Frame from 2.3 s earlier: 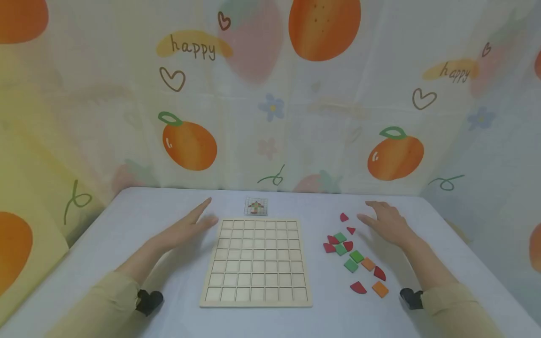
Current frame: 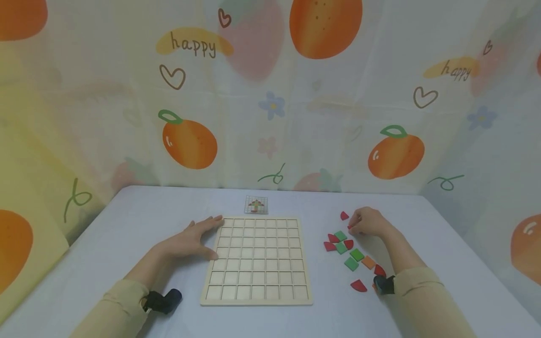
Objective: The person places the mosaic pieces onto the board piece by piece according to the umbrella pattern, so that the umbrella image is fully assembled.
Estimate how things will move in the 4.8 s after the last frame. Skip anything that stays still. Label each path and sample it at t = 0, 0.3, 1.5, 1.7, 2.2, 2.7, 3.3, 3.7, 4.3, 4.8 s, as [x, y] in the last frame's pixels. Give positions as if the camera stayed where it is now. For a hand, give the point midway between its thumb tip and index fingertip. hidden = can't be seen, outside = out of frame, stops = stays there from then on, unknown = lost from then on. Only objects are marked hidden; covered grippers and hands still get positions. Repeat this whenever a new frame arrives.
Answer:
red triangle tile: [351, 227] [349, 225] [291, 210] [280, 213] [263, 220] [259, 229] stops
right hand: [345, 229] [342, 229] [287, 207] [276, 210] [259, 216] [254, 225] [254, 229] [254, 229] [258, 224] [280, 213]

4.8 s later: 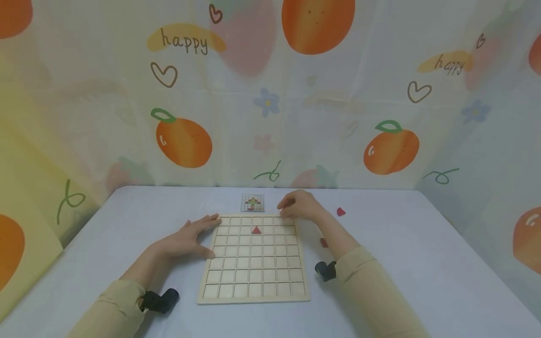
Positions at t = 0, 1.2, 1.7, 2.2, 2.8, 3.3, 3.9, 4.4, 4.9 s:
red quarter-circle tile: [341, 211] [341, 211] [339, 212] [338, 213] [338, 212] [337, 204] [310, 201] [287, 208] [273, 220]
right hand: [276, 211] [329, 201] [335, 208] [334, 212] [334, 213] [331, 206] [304, 200] [282, 209] [267, 221]

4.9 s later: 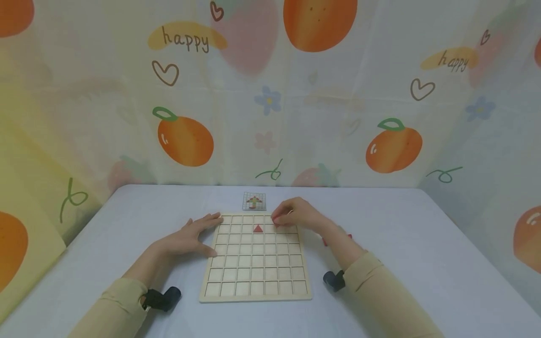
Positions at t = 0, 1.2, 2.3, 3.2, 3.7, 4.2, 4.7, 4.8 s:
red quarter-circle tile: [275, 219] [270, 237] stops
right hand: [269, 220] [263, 233] [263, 232] [287, 220] [316, 218] [339, 227] [341, 235] [341, 237]

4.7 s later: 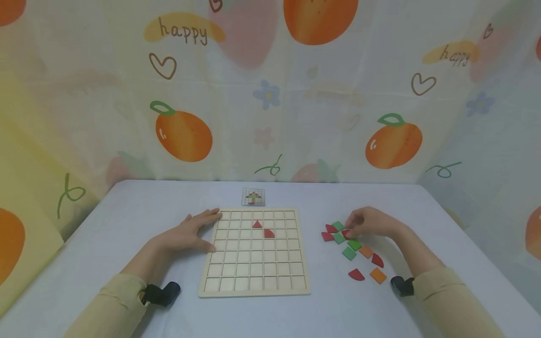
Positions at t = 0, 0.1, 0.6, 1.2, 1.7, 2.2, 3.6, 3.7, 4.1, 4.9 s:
red quarter-circle tile: [347, 234] [347, 234] [348, 233] [348, 230] [340, 216] [319, 214] [283, 244] stops
right hand: [340, 231] [340, 233] [340, 235] [340, 231] [334, 216] [312, 214] [276, 238] stops

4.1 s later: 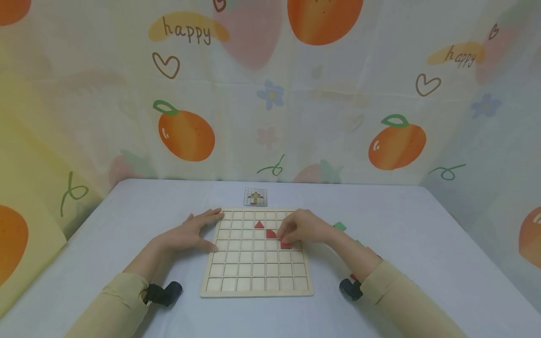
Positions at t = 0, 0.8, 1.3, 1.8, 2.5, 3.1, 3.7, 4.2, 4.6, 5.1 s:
right hand: [275, 240] [274, 239] [274, 240] [275, 235] [306, 212] [332, 217] [334, 226] stops

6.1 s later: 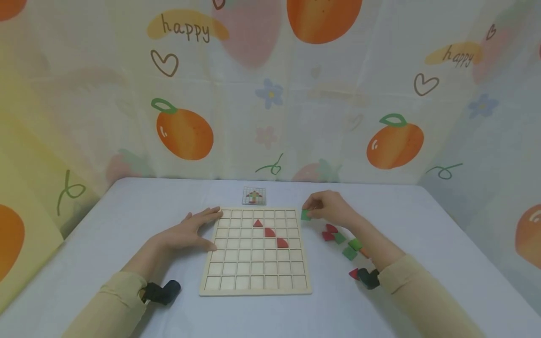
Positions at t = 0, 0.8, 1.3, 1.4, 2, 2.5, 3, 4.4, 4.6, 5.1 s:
green square tile: [306, 215] [268, 216] [259, 222] [258, 226] [258, 231] stops
right hand: [301, 212] [264, 213] [254, 218] [254, 220] [253, 226] [253, 227] [254, 221] [327, 219] [331, 224] [333, 232]

